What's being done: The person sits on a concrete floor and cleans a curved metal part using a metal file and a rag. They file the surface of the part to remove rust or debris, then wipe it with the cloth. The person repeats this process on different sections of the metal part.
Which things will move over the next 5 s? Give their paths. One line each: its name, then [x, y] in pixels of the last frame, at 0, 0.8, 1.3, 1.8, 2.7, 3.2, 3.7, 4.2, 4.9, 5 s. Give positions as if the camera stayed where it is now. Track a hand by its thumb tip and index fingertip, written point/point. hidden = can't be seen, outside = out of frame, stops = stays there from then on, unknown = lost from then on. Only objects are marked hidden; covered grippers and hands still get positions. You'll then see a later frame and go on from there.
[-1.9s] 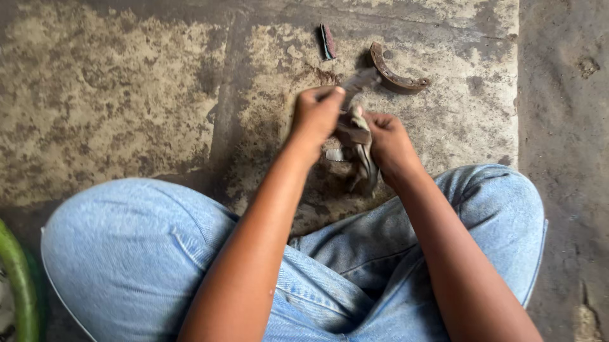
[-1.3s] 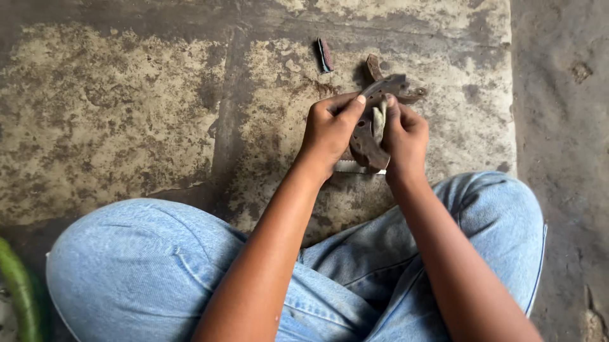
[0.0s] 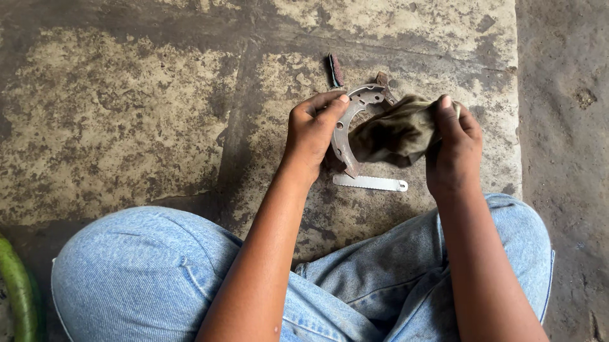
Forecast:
grey curved brake shoe with holes: [343, 123] [350, 106] [373, 124] [382, 140] [339, 144] [329, 134] [331, 135] [331, 125] [352, 123] [351, 122]
dirty greenish rag: [402, 131] [353, 166] [365, 178] [391, 148] [457, 150] stops
flat metal file blade: [370, 182] [370, 182] [370, 182] [370, 182] [355, 191] [395, 140] [355, 172] [332, 185] [312, 181] [304, 182]
left hand: [344, 98]/[349, 96] [345, 96]/[343, 91] [365, 118]/[365, 131] [380, 127]/[378, 132] [343, 156]/[344, 137] [319, 132]/[312, 139] [319, 140]/[313, 138] [320, 124]/[312, 126] [340, 123]/[331, 125] [337, 123]/[328, 125]
right hand: [446, 101]/[435, 108] [356, 158]/[357, 157] [369, 142]/[362, 153] [407, 121]/[396, 129] [365, 177]/[368, 155] [391, 147]/[391, 137] [355, 154]/[358, 146] [351, 138]/[365, 138] [369, 137]/[380, 144] [367, 136]/[378, 143]

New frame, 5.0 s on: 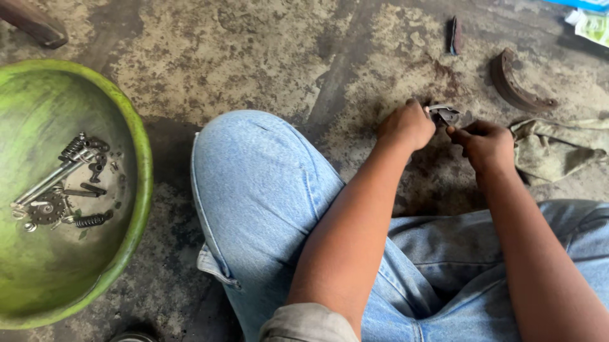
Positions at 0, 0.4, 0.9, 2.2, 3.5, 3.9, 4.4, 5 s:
grey curved brake shoe with holes: [438, 113] [436, 121] [433, 125] [431, 124] [433, 126] [429, 124] stops
flat metal file blade: [445, 123] [445, 130] [442, 135] [441, 135] [440, 135] [435, 135] [451, 131] [446, 136]
left hand: [426, 111]/[413, 113] [423, 123]/[414, 119] [423, 122]/[412, 123] [419, 123]/[408, 125] [418, 133]/[413, 132] [414, 132]/[411, 129] [413, 136]/[411, 133] [411, 138]/[409, 135]
right hand: [449, 129]/[457, 139] [446, 135]/[453, 144] [443, 142]/[449, 150] [440, 142]/[450, 150] [434, 142]/[446, 148] [432, 142]/[442, 146] [444, 139]/[455, 145] [439, 142]/[447, 147]

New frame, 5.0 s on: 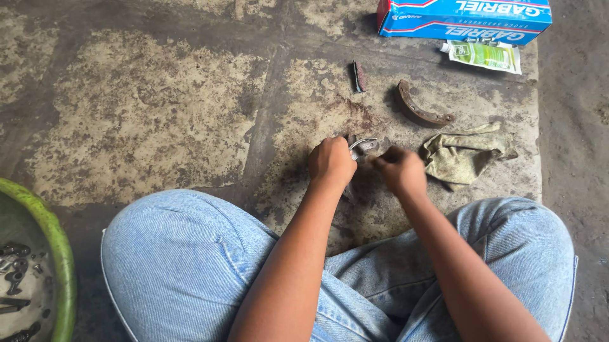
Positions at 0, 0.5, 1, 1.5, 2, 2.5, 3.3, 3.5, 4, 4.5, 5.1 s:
grey curved brake shoe with holes: [358, 147] [361, 149] [363, 150] [361, 152] [366, 151] [363, 154] [360, 158] [357, 159] [332, 141] [344, 164] [351, 171]
flat metal file blade: [371, 158] [375, 159] [374, 156] [369, 161] [380, 154] [368, 164] [378, 154] [377, 156] [345, 176] [372, 157] [356, 163]
dark folded sandpaper strip: [351, 139] [351, 139] [351, 139] [351, 139] [351, 139] [351, 139] [351, 139] [351, 139] [354, 148] [387, 119] [387, 119]
left hand: [345, 160]/[344, 156] [349, 165]/[345, 159] [342, 161]/[343, 163] [343, 157]/[345, 161] [353, 171]/[349, 165] [347, 172]/[347, 168] [352, 185]/[336, 154] [351, 180]/[341, 166] [332, 146]/[321, 143] [336, 174]/[331, 171] [363, 208]/[334, 146]
right hand: [373, 159]/[382, 162] [372, 164]/[384, 162] [374, 160]/[386, 158] [366, 165]/[375, 162] [377, 159]/[389, 159] [368, 170]/[375, 164] [379, 161]/[393, 161] [379, 163]/[394, 163] [350, 178]/[361, 175] [375, 158]/[386, 161] [361, 170]/[358, 162]

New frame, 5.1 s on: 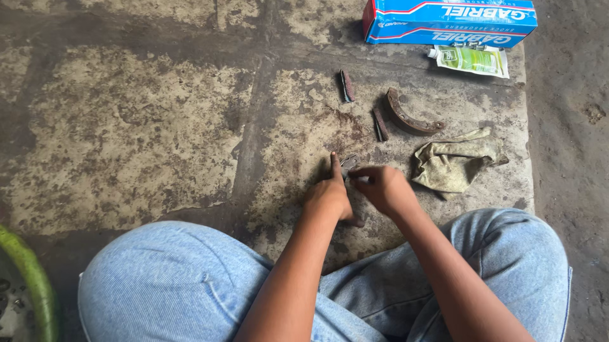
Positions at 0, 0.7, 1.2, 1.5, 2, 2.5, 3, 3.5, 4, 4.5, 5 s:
flat metal file blade: [349, 175] [354, 174] [354, 165] [354, 175] [352, 171] [354, 172] [353, 167] [369, 171] [358, 179] [353, 178] [358, 168]
left hand: [359, 221]/[325, 155] [339, 212]/[333, 153] [345, 218]/[332, 158] [343, 214]/[332, 155] [340, 207]/[332, 151] [339, 214]/[330, 158] [350, 221]/[330, 162] [357, 219]/[332, 154] [339, 197]/[334, 147] [346, 192]/[332, 146] [361, 219]/[333, 150]
right hand: [355, 182]/[352, 173] [357, 176]/[359, 171] [359, 175]/[359, 168] [355, 184]/[355, 174] [353, 189]/[359, 182] [356, 175]/[357, 169] [360, 175]/[360, 169] [367, 171]/[365, 166] [356, 180]/[355, 173] [352, 185]/[355, 175] [362, 175]/[368, 170]

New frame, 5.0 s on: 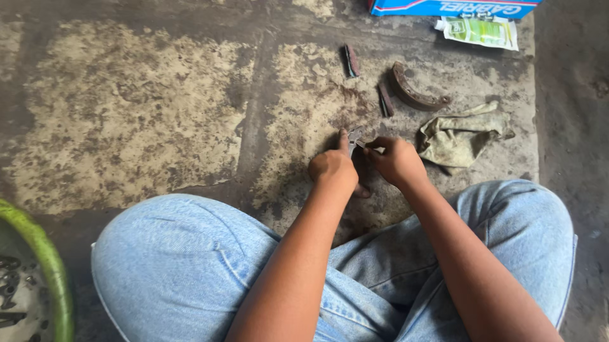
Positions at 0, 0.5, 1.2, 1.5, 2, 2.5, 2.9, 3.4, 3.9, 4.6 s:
flat metal file blade: [362, 145] [362, 147] [359, 146] [356, 149] [361, 137] [361, 145] [356, 150] [357, 150] [357, 158] [359, 155]
right hand: [366, 151]/[371, 147] [364, 153]/[369, 147] [364, 149]/[369, 144] [356, 151]/[362, 154] [367, 145]/[377, 144] [364, 148]/[374, 150] [358, 153]/[368, 153] [357, 152]/[365, 151] [360, 160]/[361, 161] [355, 159]/[359, 155]

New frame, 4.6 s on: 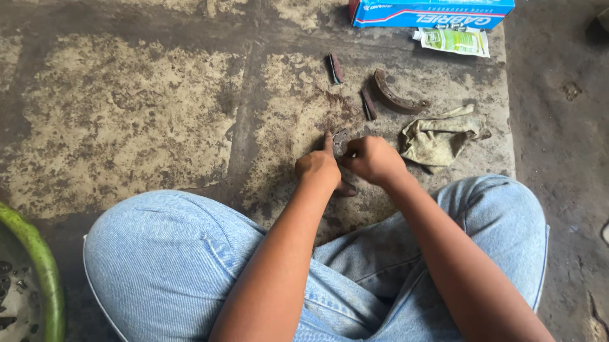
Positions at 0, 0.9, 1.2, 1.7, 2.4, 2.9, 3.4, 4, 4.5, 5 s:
grey curved brake shoe with holes: [339, 157] [336, 158] [336, 152] [333, 156] [334, 126] [338, 128] [346, 136] [347, 131] [347, 135] [357, 141]
flat metal file blade: [345, 157] [343, 153] [355, 134] [394, 101] [384, 101] [371, 112] [366, 116] [358, 127] [356, 148] [383, 107]
left hand: [348, 192]/[323, 131] [351, 193]/[321, 131] [351, 195]/[321, 128] [329, 163]/[323, 152] [333, 119]/[346, 122] [334, 124]/[345, 118] [339, 129]/[350, 126] [336, 125]/[340, 130] [338, 127]/[336, 122] [346, 139]/[354, 144]
right hand: [341, 161]/[346, 157] [343, 154]/[353, 151] [357, 140]/[365, 136] [395, 109]/[401, 114] [385, 111]/[391, 110] [375, 113]/[373, 125] [361, 125]/[372, 133] [357, 131]/[366, 141] [357, 145]/[365, 153] [388, 109]/[394, 121]

